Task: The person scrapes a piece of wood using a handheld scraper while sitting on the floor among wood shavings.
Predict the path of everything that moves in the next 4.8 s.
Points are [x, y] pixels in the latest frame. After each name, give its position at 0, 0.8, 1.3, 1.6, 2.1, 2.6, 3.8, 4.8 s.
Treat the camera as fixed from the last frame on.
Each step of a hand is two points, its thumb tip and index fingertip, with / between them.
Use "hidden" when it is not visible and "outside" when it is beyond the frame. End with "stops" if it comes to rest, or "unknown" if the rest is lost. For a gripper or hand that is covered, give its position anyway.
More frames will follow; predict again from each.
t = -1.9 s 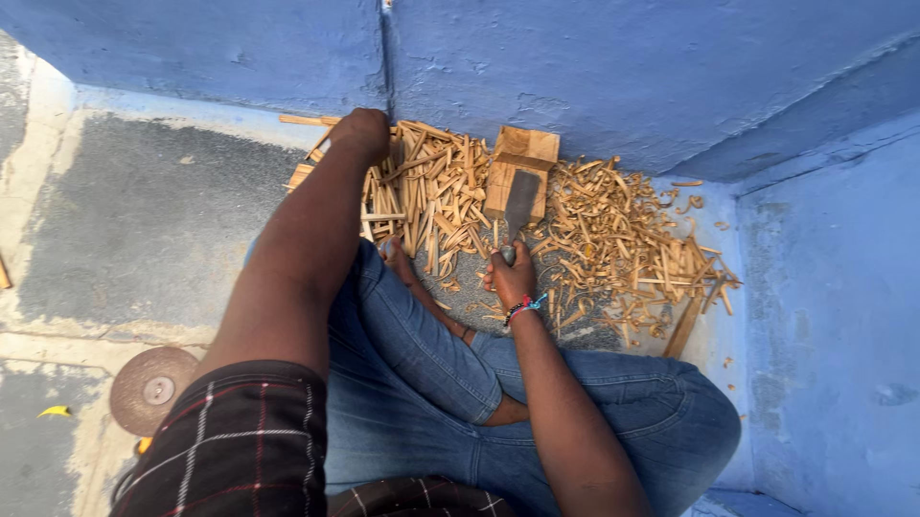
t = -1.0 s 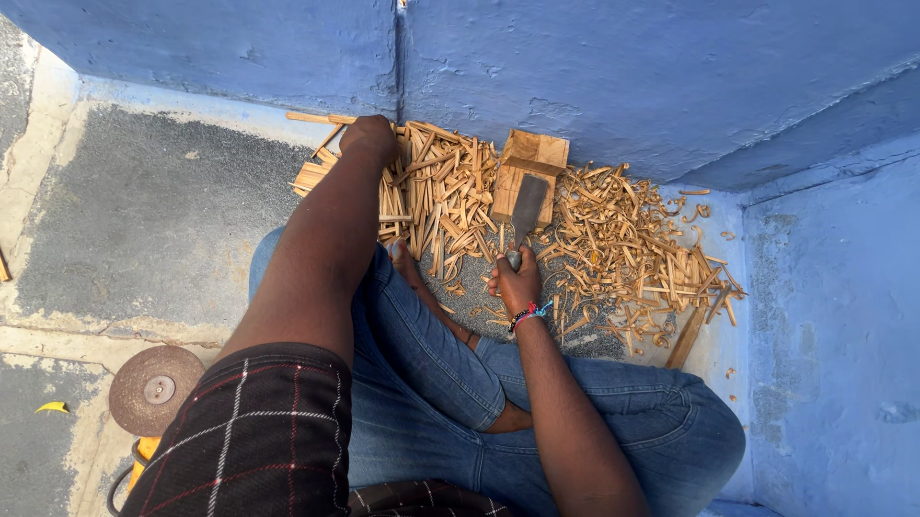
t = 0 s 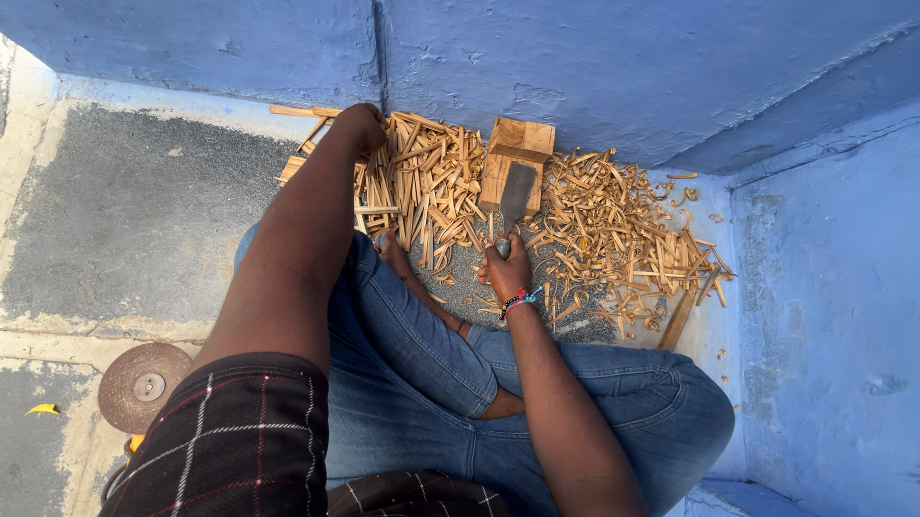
short wooden stick: hidden hidden hidden hidden hidden hidden [489, 145] [463, 149]
left hand: [383, 139]/[383, 128] [453, 138]/[457, 118] [392, 139]/[386, 111] [398, 200]/[395, 199] [412, 208]/[395, 188] [415, 205]/[404, 193] [487, 137]/[489, 122] [466, 120]/[456, 122]

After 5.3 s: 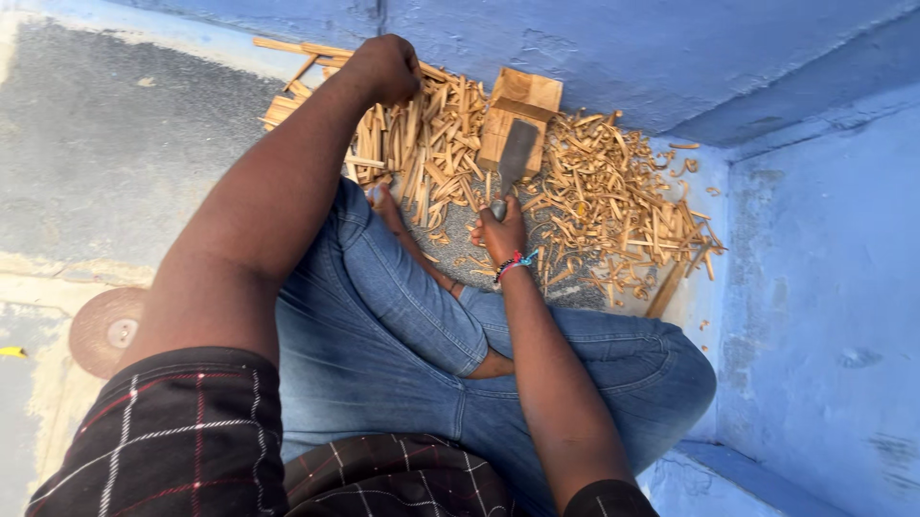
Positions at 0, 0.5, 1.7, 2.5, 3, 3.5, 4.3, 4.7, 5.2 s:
flat metal scraper: [510, 168] [509, 167] [510, 164] [511, 166] [508, 170] [513, 174] [508, 172] [508, 170] [529, 174]
thin wooden strip: hidden hidden hidden hidden hidden hidden [505, 108] [500, 134] [484, 123]
left hand: [411, 87]/[409, 86] [394, 81]/[395, 85] [327, 97]/[320, 93] [356, 110]/[345, 97] [342, 115]/[339, 102] [429, 89]/[428, 77] [504, 109]/[504, 81] [501, 137]/[506, 108] [497, 140]/[491, 111]

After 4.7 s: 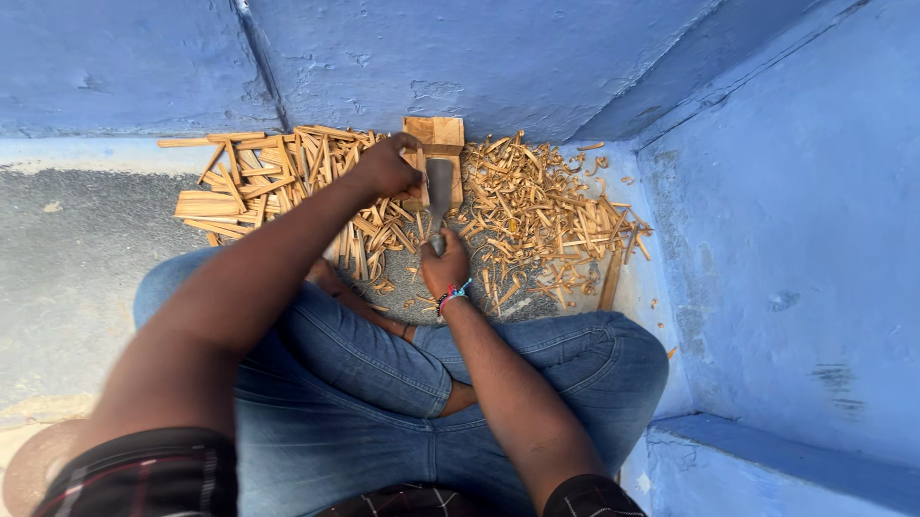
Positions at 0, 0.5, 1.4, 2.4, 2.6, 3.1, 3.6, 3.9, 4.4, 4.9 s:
flat metal scraper: [438, 205] [459, 205] [452, 216] [446, 236] [447, 243] [432, 241] [432, 238] [433, 240] [429, 223] [430, 194]
left hand: [422, 178]/[421, 151] [421, 181]/[409, 155] [411, 202]/[416, 188] [418, 204]/[415, 187] [400, 201]/[417, 186] [409, 191]/[415, 184] stops
right hand: [423, 239]/[431, 230] [435, 236]/[446, 231] [430, 250]/[440, 237] [433, 277]/[448, 254] [433, 288]/[459, 254] [426, 289]/[444, 254] [430, 286]/[444, 249] [430, 285]/[443, 250] [423, 265]/[436, 233] [423, 231]/[436, 206]

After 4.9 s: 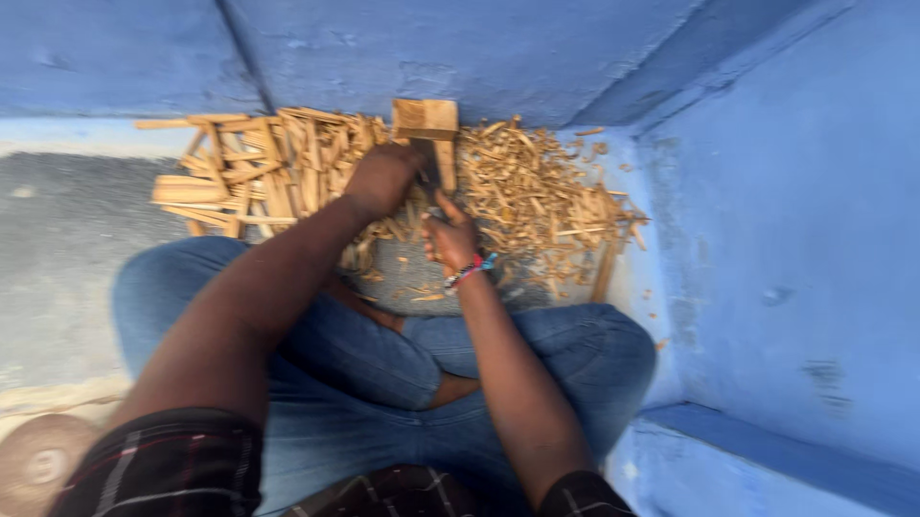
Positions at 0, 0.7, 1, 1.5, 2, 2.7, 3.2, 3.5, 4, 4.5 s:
flat metal scraper: [430, 178] [461, 208] [443, 203] [447, 212] [452, 218] [428, 225] [425, 214] [426, 206] [432, 197] [431, 198]
left hand: [409, 178]/[419, 167] [405, 190]/[422, 180] [409, 189]/[414, 177] [402, 191]/[407, 180] [405, 184]/[414, 169] [409, 181]/[413, 174] [409, 184]/[418, 169] [418, 210]/[431, 180] [431, 219]/[437, 183] [425, 222]/[434, 184]
right hand: [423, 217]/[436, 190] [453, 245]/[467, 221] [438, 244]/[452, 217] [443, 249]/[457, 222] [444, 258]/[461, 229] [426, 267]/[437, 237] [417, 248]/[430, 221] [419, 235]/[432, 209] [432, 237]/[440, 207] [427, 235]/[434, 205]

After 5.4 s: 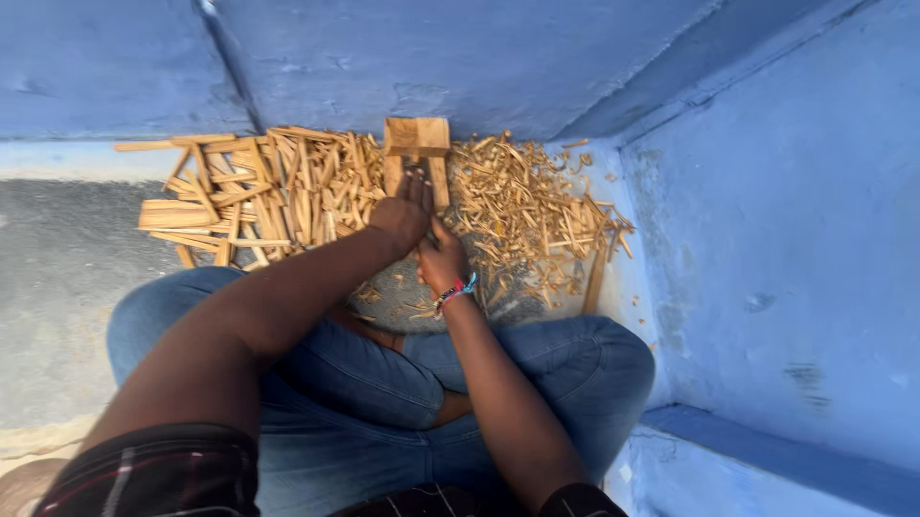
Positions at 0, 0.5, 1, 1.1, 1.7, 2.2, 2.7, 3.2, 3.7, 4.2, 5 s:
flat metal scraper: [424, 203] [429, 206] [506, 187] [497, 203] [482, 209] [446, 223] [440, 230] [441, 227] [441, 236] [424, 250] [424, 242]
left hand: [420, 222]/[427, 185] [406, 217]/[418, 175] [383, 195]/[396, 172] [384, 195]/[394, 180] [408, 206]/[409, 191] [402, 217]/[409, 208] [401, 213]/[404, 206] [406, 215]/[409, 205] [395, 213]/[413, 202] [393, 208]/[405, 202] [426, 250]/[421, 198]
right hand: [421, 237]/[426, 210] [423, 240]/[435, 213] [490, 240]/[514, 206] [483, 248]/[505, 218] [470, 240]/[484, 223] [438, 257]/[451, 235] [434, 261]/[447, 238] [434, 261]/[447, 238] [433, 269]/[447, 246] [426, 286]/[435, 262] [425, 274]/[432, 253]

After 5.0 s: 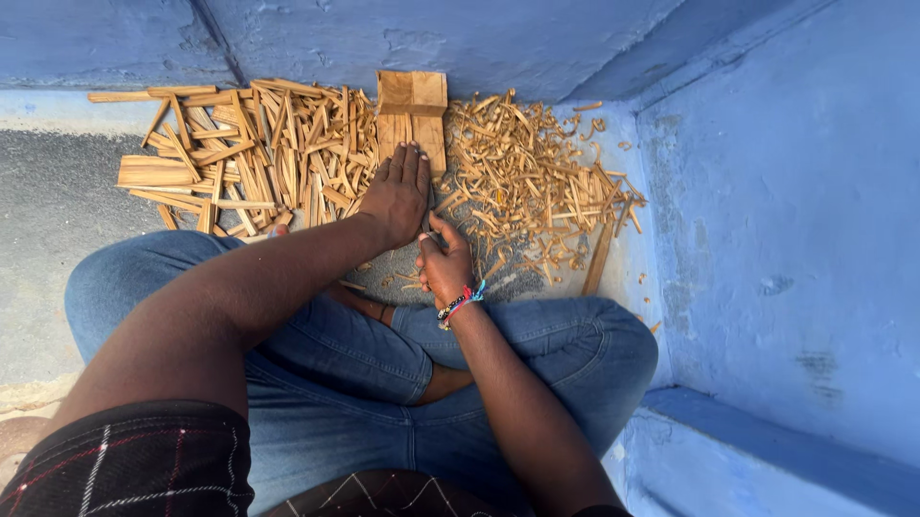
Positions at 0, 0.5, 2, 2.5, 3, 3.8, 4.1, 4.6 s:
flat metal scraper: [421, 204] [412, 200] [417, 174] [499, 159] [477, 172] [441, 207] [448, 219] [429, 237]
thin wooden strip: [408, 131] [408, 131] [408, 131] [408, 131] [417, 152] stops
left hand: [423, 212]/[420, 155] [416, 208]/[415, 159] [414, 180]/[421, 150] [398, 140]/[415, 118] [412, 186]/[420, 173] [405, 183]/[411, 165] [435, 251]/[450, 178] [427, 237]/[431, 183]
right hand: [421, 239]/[429, 217] [413, 231]/[419, 210] [415, 204]/[413, 186] [480, 209]/[496, 185] [476, 221]/[480, 198] [436, 238]/[445, 218] [438, 248]/[453, 218] [426, 260]/[435, 235]

